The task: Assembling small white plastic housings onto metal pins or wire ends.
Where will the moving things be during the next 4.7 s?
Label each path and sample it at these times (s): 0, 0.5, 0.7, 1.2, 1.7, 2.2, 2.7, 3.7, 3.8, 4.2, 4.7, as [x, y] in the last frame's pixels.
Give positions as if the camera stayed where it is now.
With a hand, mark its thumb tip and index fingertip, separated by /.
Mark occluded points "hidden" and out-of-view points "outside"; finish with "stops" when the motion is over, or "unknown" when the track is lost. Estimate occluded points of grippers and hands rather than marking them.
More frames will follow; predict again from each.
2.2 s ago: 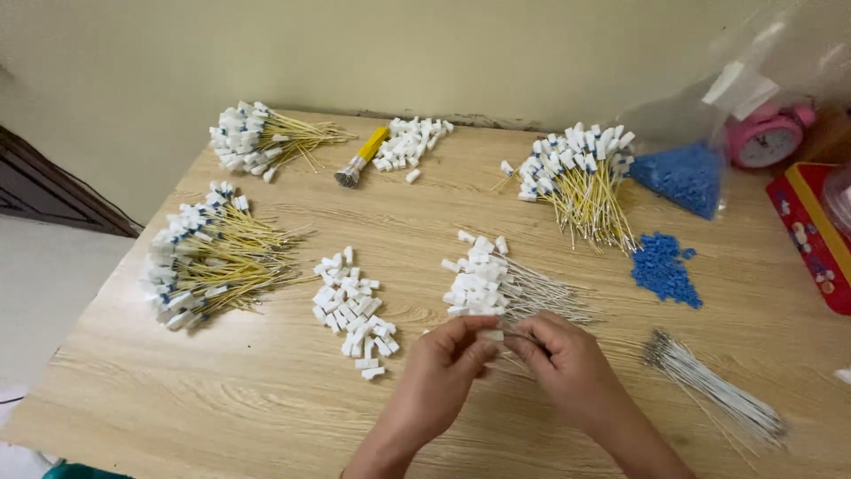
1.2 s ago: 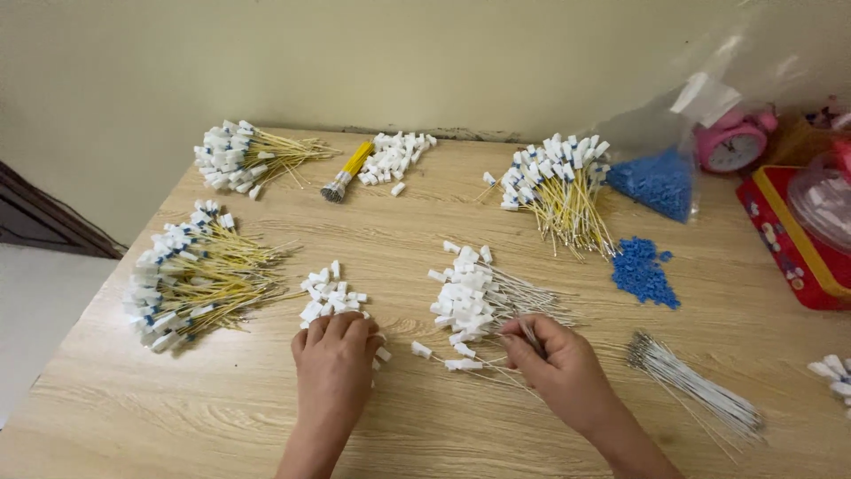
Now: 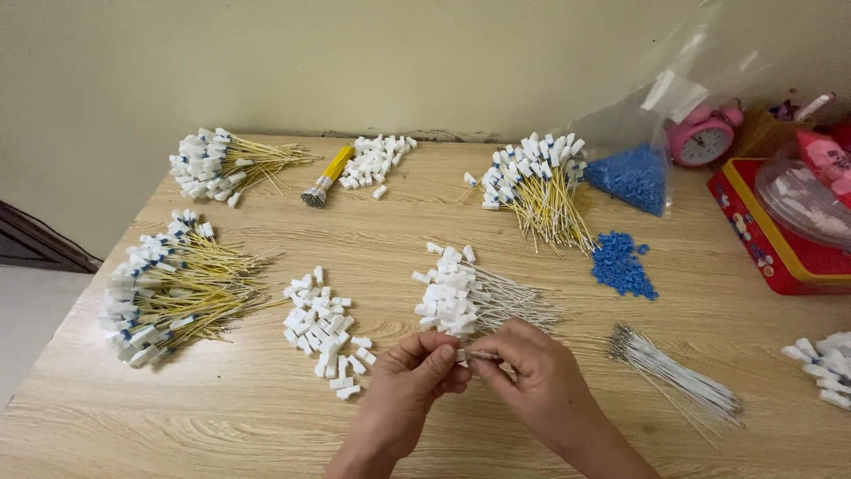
small bunch of white wires: [487, 357] [492, 356] [492, 355] [500, 333] [507, 342] [506, 344] [499, 344] [496, 352] [493, 351] [488, 355] [507, 332]
white plastic housing: hidden hidden hidden hidden [395, 335] [454, 347] [457, 345] [457, 354] [462, 357] [464, 360] [449, 353]
left hand: [446, 348]/[455, 345] [451, 346]/[462, 344] [457, 346]/[464, 346] [377, 347]/[358, 328] [406, 344]/[402, 326] [457, 352]/[462, 339] [448, 349]/[454, 335] [448, 354]/[452, 335] [453, 357]/[457, 338] [459, 360]/[460, 344] [381, 371]/[370, 341]
right hand: [477, 364]/[476, 354] [479, 364]/[482, 353] [482, 364]/[485, 352] [496, 338]/[488, 320] [485, 349]/[483, 341] [484, 355]/[488, 351] [485, 353]/[486, 340] [487, 359]/[489, 355] [483, 361]/[485, 357] [480, 364]/[484, 361] [493, 338]/[484, 312]

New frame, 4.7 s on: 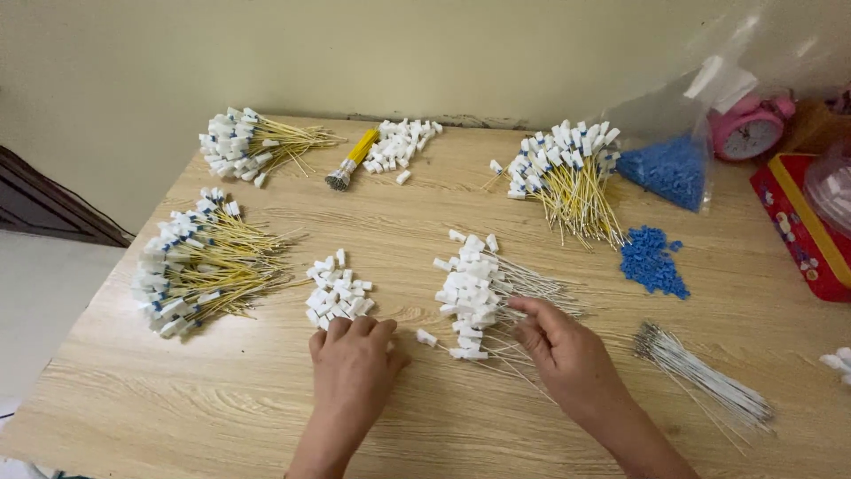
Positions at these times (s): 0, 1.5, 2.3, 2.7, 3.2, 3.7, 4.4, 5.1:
small bunch of white wires: [529, 323] [529, 334] [525, 330] [520, 338] [517, 330] [523, 327] [523, 339] [553, 334]
white plastic housing: hidden [478, 328] [478, 330] [487, 335] [467, 342] [467, 342] hidden hidden
white wire with white housing: [464, 354] [464, 354] [464, 354] [464, 354] [464, 354] [464, 354] [464, 354] [475, 378]
left hand: [401, 356]/[390, 326] [463, 328]/[474, 319] [464, 327]/[476, 321] [475, 331]/[482, 326] [410, 343]/[406, 314] [383, 349]/[380, 346] [431, 348]/[427, 319] [483, 342]/[483, 328]
right hand: [515, 329]/[507, 303] [510, 340]/[509, 339] [510, 340]/[511, 336] [504, 342]/[508, 338] [510, 338]/[503, 328] [517, 330]/[521, 325] [503, 343]/[506, 340] [536, 341]/[529, 330]

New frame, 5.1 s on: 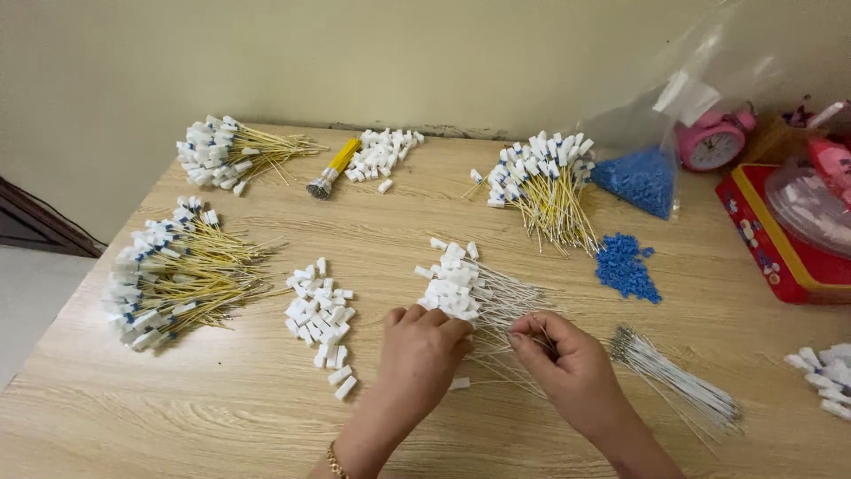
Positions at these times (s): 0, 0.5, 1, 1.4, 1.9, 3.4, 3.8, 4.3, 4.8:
small bunch of white wires: [535, 338] [531, 343] [516, 334] [492, 337] [489, 349] [489, 341] [509, 330] [500, 341] [491, 353]
white plastic housing: hidden [388, 348] [408, 340] [426, 332] [446, 339] [450, 351] hidden hidden hidden
left hand: [467, 346]/[466, 333] [359, 349]/[355, 329] [386, 347]/[390, 342] [438, 342]/[431, 324] [447, 350]/[450, 330] [432, 373]/[427, 323] [351, 402]/[343, 371] [423, 360]/[433, 350] [423, 335]/[451, 342]
right hand: [518, 345]/[512, 334] [510, 347]/[507, 338] [503, 341]/[501, 332] [476, 339]/[473, 332] [477, 356]/[473, 341] [481, 354]/[480, 344] [503, 331]/[498, 289] [482, 349]/[476, 337] [482, 359]/[484, 349]

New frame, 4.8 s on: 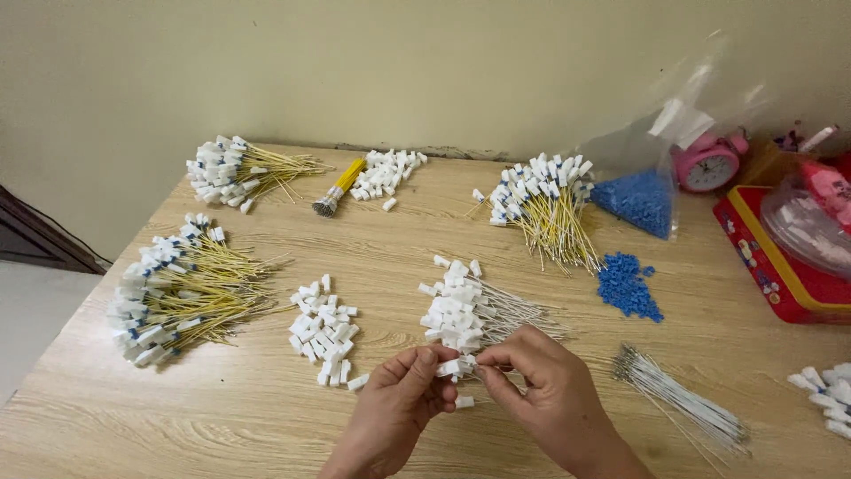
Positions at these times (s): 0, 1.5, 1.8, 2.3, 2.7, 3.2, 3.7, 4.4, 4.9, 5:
small bunch of white wires with metal terminals: hidden hidden hidden hidden [677, 375] [703, 354] [679, 327] [521, 362] [516, 352] [513, 355]
white plastic housing: hidden hidden hidden hidden hidden [413, 409] [434, 397] [491, 364] [464, 355] [464, 356]
left hand: [425, 350]/[453, 357] [439, 348]/[461, 355] [442, 350]/[462, 357] [371, 386]/[366, 367] unknown
right hand: [484, 373]/[485, 363] [478, 389]/[487, 375] [476, 381]/[489, 372] [526, 337]/[529, 325] [673, 382]/[683, 365] [703, 365]/[712, 366] [673, 340]/[670, 340] [508, 377]/[508, 375] [499, 365]/[494, 361] [497, 364]/[493, 361]

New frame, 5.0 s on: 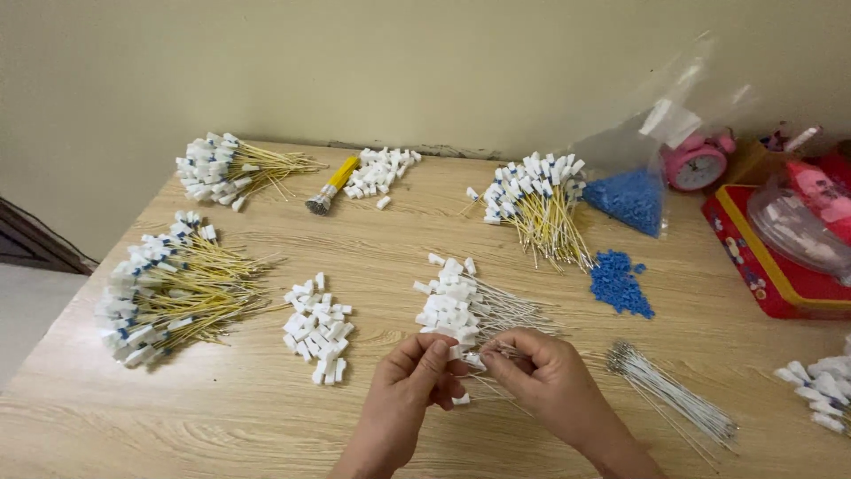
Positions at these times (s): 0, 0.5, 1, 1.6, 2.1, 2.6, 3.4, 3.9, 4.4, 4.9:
small bunch of white wires with metal terminals: [503, 350] [500, 353] [499, 355] [478, 363] [487, 337] [501, 334] [499, 342] [493, 342] stops
white plastic housing: hidden hidden hidden hidden hidden hidden [468, 343] [442, 335] [451, 337] [455, 341]
left hand: [441, 346]/[455, 349] [441, 346]/[455, 350] [447, 349]/[457, 353] [450, 350]/[458, 358] [371, 347]/[352, 326] [340, 348]/[334, 332] [460, 343]/[469, 343] [432, 329]/[440, 317] [431, 327]/[443, 333] [439, 330]/[449, 338]
right hand: [487, 360]/[483, 357] [485, 363]/[487, 356] [486, 365]/[489, 366] [475, 370]/[475, 363] [485, 350]/[475, 335] [491, 342]/[492, 335] [483, 349]/[478, 344] [483, 351]/[473, 338] [483, 356]/[478, 340] [478, 359]/[475, 344]

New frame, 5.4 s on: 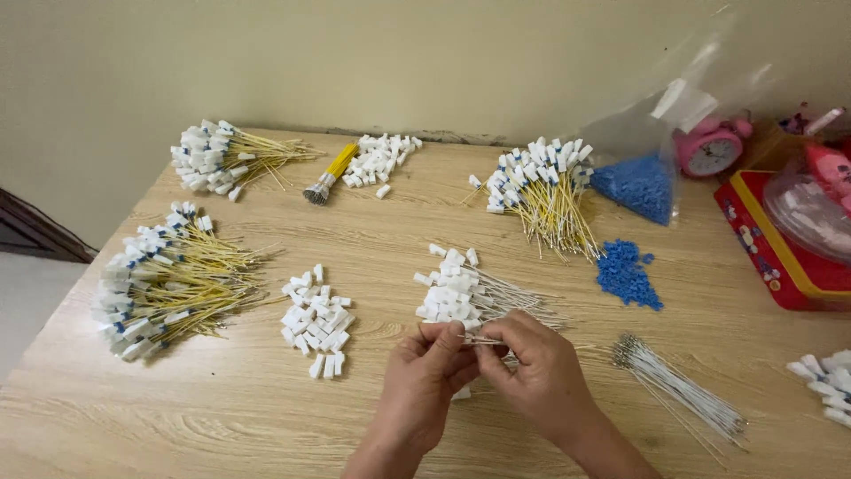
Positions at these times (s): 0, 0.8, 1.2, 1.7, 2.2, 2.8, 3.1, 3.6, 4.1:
small bunch of white wires with metal terminals: [485, 341] [512, 324] [509, 331] [510, 342] [505, 339] [499, 342] [498, 343] [496, 342] [489, 343]
white plastic housing: [463, 335] [417, 336] [417, 336] hidden hidden hidden hidden hidden hidden
white plastic housing: hidden hidden [339, 336] [456, 338] [454, 337] [454, 336] [455, 337] [459, 340] [464, 338]
left hand: [453, 327]/[460, 334] [319, 367]/[314, 357] [331, 359]/[334, 339] [452, 344]/[458, 333] [450, 342]/[450, 324] [457, 343]/[455, 326] [457, 343]/[454, 326] [459, 344]/[456, 330] [465, 345]/[461, 331]
right hand: [481, 352]/[483, 338] [500, 331]/[505, 316] [496, 340]/[490, 331] [491, 347]/[489, 342] [489, 343]/[483, 339] [483, 348]/[481, 345] stops

